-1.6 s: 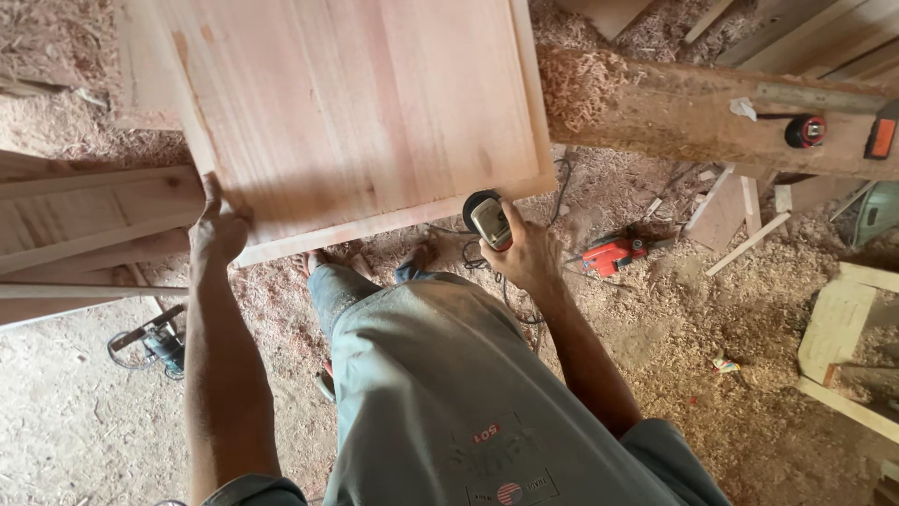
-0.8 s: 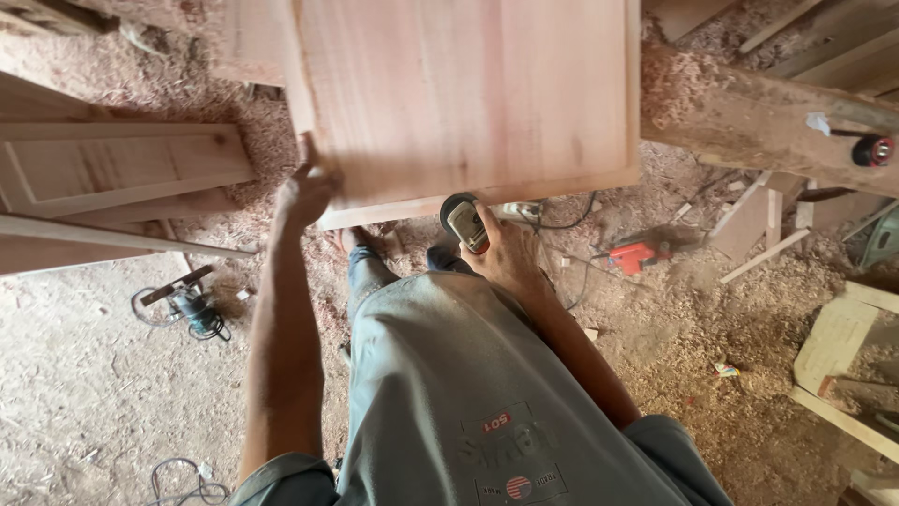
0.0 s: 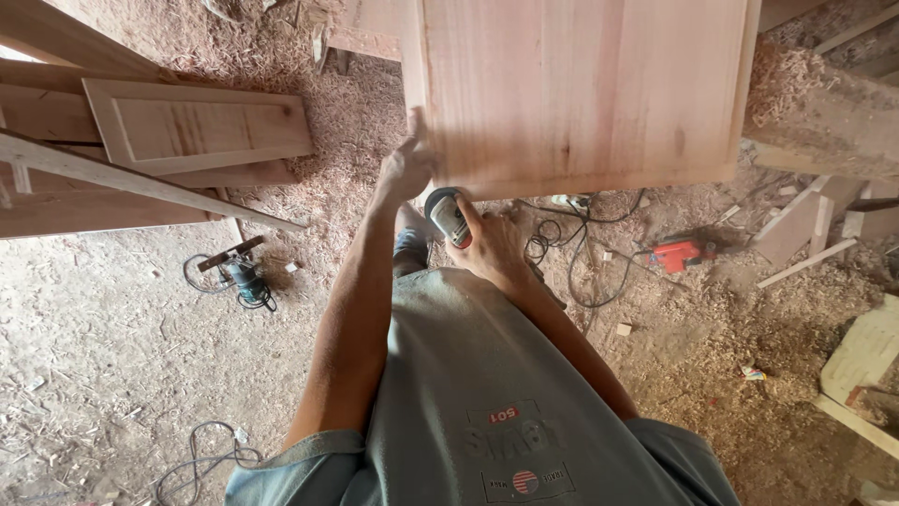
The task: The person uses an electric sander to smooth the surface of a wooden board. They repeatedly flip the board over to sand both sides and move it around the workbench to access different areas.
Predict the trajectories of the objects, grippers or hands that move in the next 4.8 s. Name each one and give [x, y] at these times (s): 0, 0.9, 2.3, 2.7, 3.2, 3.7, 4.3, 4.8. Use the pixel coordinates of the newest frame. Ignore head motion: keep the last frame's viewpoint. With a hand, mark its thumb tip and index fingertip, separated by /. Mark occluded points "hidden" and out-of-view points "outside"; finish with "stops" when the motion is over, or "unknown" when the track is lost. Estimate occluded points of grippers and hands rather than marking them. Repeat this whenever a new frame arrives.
red electric disc sander: [451, 221] [543, 207] [512, 206] [455, 207] [508, 244] [648, 296] [761, 370] [711, 353]
wooden panel with reddish streaks: [579, 87] [571, 83] [572, 81] [585, 78] [580, 78] [557, 42] [565, 44] [558, 26]
left hand: [429, 159]/[435, 143] [424, 153]/[406, 99] [422, 148]/[406, 100] [402, 158]/[407, 110] [413, 99]/[417, 117] [419, 118]/[416, 124] [600, 200]/[619, 205] [497, 175]/[498, 164]
right hand: [451, 238]/[460, 194] [537, 230]/[558, 188] [508, 228]/[528, 182] [452, 232]/[464, 181] [495, 258]/[520, 227] [625, 288]/[675, 269] [752, 361]/[788, 360] [696, 344]/[736, 337]

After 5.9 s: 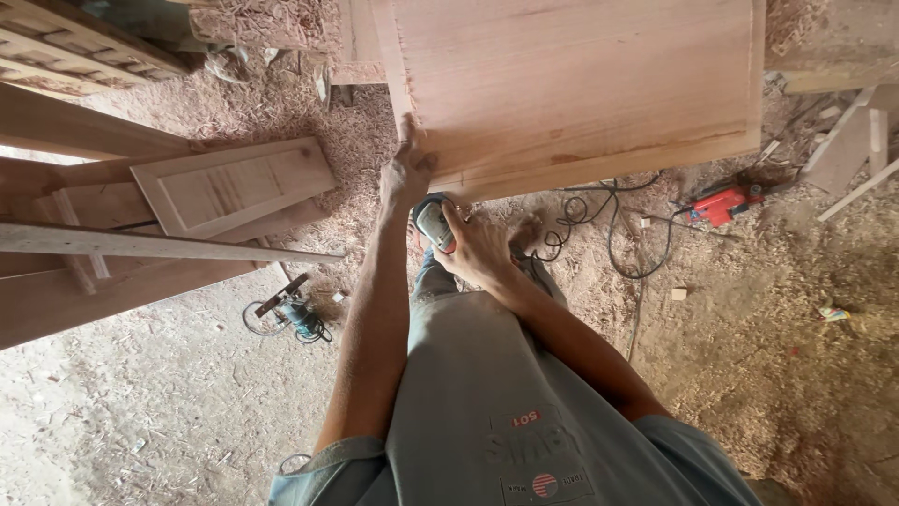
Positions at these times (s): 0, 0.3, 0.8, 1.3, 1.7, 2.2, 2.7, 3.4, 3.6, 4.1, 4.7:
red electric disc sander: [437, 226] [507, 212] [674, 195] [787, 188] [704, 200] [796, 204] [751, 187] [703, 190] [681, 194] [590, 201] [498, 219]
wooden panel with reddish streaks: [576, 77] [587, 74] [545, 68] [513, 46] [515, 41] [523, 38] [519, 37] [535, 65] [558, 72] [603, 79] [606, 78]
left hand: [435, 151]/[403, 110] [435, 151]/[413, 115] [412, 152]/[414, 140] [419, 161]/[386, 123] [416, 159]/[388, 121] [423, 157]/[393, 121] [419, 154]/[387, 121] [417, 154]/[390, 123] [438, 151]/[408, 122] [460, 151]/[450, 116] [469, 152]/[441, 111]
right hand: [435, 248]/[446, 199] [504, 231]/[516, 187] [664, 215]/[690, 172] [768, 205]/[804, 173] [694, 218]/[727, 179] [778, 223]/[816, 196] [740, 206]/[771, 174] [695, 211]/[723, 170] [673, 216]/[701, 171] [586, 220]/[601, 177] [498, 236]/[504, 194]

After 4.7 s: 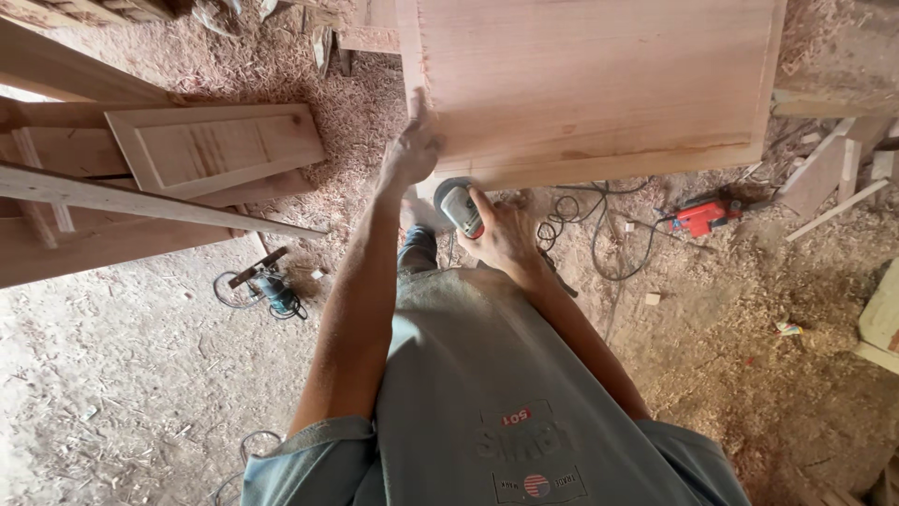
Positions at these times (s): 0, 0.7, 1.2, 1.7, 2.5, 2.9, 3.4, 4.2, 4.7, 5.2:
red electric disc sander: [462, 211] [458, 220] [452, 209] [481, 219] [683, 227] [709, 246] [737, 261] [753, 298] [698, 332] [706, 330]
wooden panel with reddish streaks: [590, 77] [596, 87] [599, 94] [604, 75] outside outside outside outside [638, 11] [608, 14]
left hand: [440, 136]/[415, 87] [442, 141]/[423, 93] [444, 138]/[426, 82] [438, 158]/[415, 133] [619, 264]/[604, 253] [645, 262]/[644, 243] [393, 154]/[386, 152] [446, 73]/[444, 74] [446, 21]/[428, 41] [417, 55]/[421, 96]
right hand: [460, 229]/[471, 186] [453, 234]/[467, 200] [453, 228]/[465, 186] [475, 233]/[493, 197] [752, 190]/[724, 191] [778, 222]/[752, 217] [809, 252]/[785, 238] [806, 271]/[788, 258] [759, 314]/[748, 302] [762, 346]/[757, 333]

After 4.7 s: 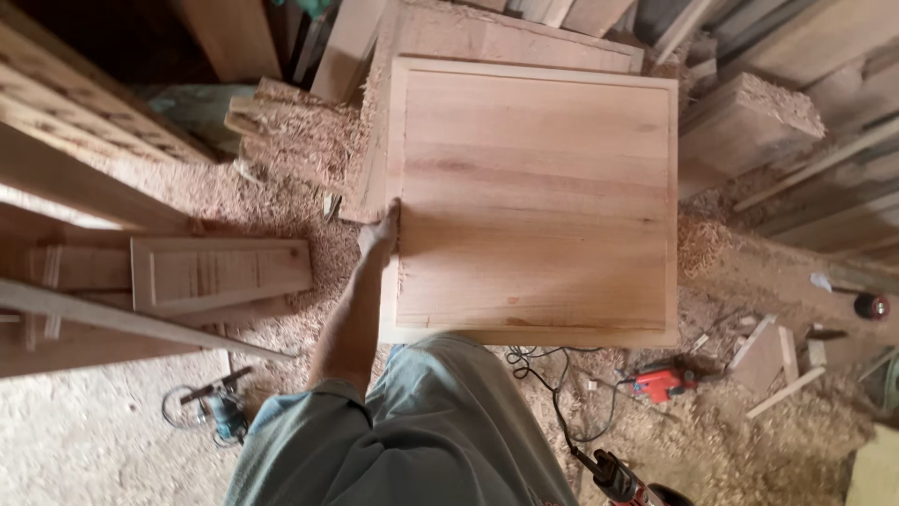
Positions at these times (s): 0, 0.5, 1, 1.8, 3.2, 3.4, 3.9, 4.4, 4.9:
red electric disc sander: [625, 484] [631, 481] [671, 482] [672, 351] [641, 365] [642, 366] [630, 370] [628, 350] [631, 387]
wooden panel with reddish streaks: [531, 200] [506, 200] [419, 222] [304, 476] [373, 501] [365, 504] outside [348, 417] [356, 369]
left hand: [396, 196]/[384, 208] [371, 215]/[372, 245] [273, 261]/[278, 299] outside outside outside outside [358, 448]/[359, 437] [353, 361]/[356, 353]
right hand: [675, 461]/[665, 449] [685, 498]/[679, 485] [728, 490]/[711, 478] [687, 323]/[680, 320] [662, 325]/[650, 328] [665, 327]/[654, 335] [653, 335]/[642, 337] [652, 316]/[635, 319] [626, 350]/[652, 332]

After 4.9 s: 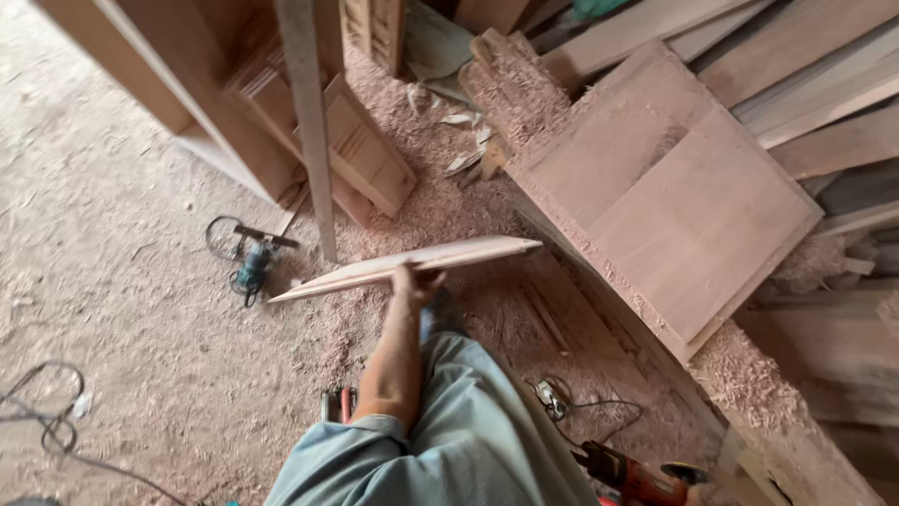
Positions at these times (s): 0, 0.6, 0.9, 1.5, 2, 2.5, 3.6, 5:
red electric disc sander: [639, 478] [614, 471] [613, 478] outside outside outside outside outside
wooden panel with reddish streaks: [407, 266] [410, 256] [370, 243] [365, 189] [395, 184] stops
two-tone wooden panel with shavings: [664, 194] [664, 194] [664, 194] [664, 194] [664, 194] [728, 231] [634, 260] [695, 363]
left hand: [415, 257]/[420, 254] [376, 252]/[388, 247] [336, 246]/[347, 239] [326, 176]/[320, 176] [539, 295]/[547, 294] [659, 288]/[641, 292] [516, 225]/[507, 228] [612, 493]/[605, 484]
right hand: [665, 446]/[695, 451] [612, 455]/[681, 462] [638, 455]/[663, 470] outside outside outside outside outside

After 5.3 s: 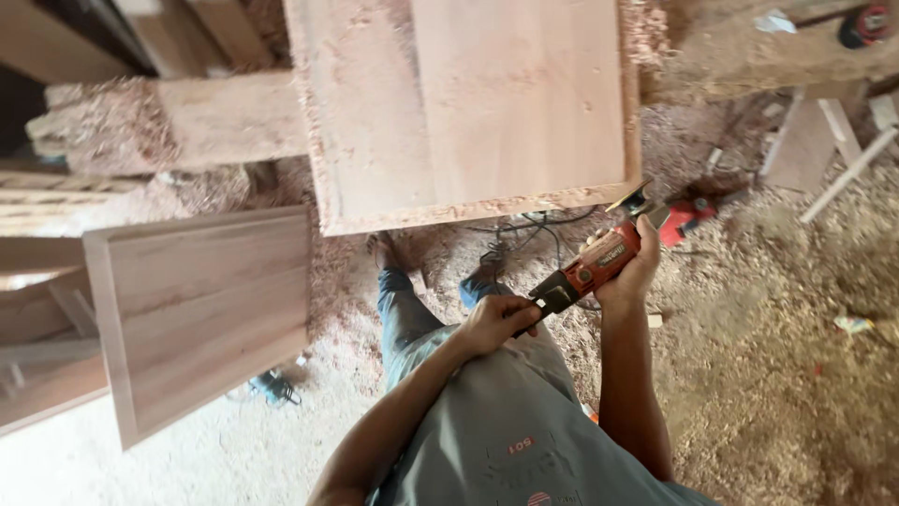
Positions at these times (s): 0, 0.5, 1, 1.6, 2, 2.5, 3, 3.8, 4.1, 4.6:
red electric disc sander: [597, 263] [508, 247] [367, 261] [387, 257] [509, 261] [648, 256] [538, 277] [645, 260] [595, 244] [646, 264]
two-tone wooden panel with shavings: [468, 98] [468, 98] [493, 126] [483, 130] [469, 131] [460, 120] [462, 116] [462, 101] [464, 93] [461, 104]
left hand: [535, 315]/[534, 327] [446, 316]/[449, 311] [373, 187]/[340, 145] [374, 192]/[336, 147] [362, 198]/[325, 153] [362, 212]/[323, 166] [364, 211]/[327, 172] [354, 203]/[318, 157] [349, 200]/[318, 150] [347, 207]/[318, 159]
right hand: [649, 219]/[626, 225] [504, 217]/[540, 198] [359, 283]/[374, 235] [383, 280]/[396, 231] [500, 282]/[521, 238] [633, 272]/[668, 238] [521, 295]/[536, 250] [629, 270]/[657, 247] [581, 265]/[614, 230] [630, 282]/[665, 252]

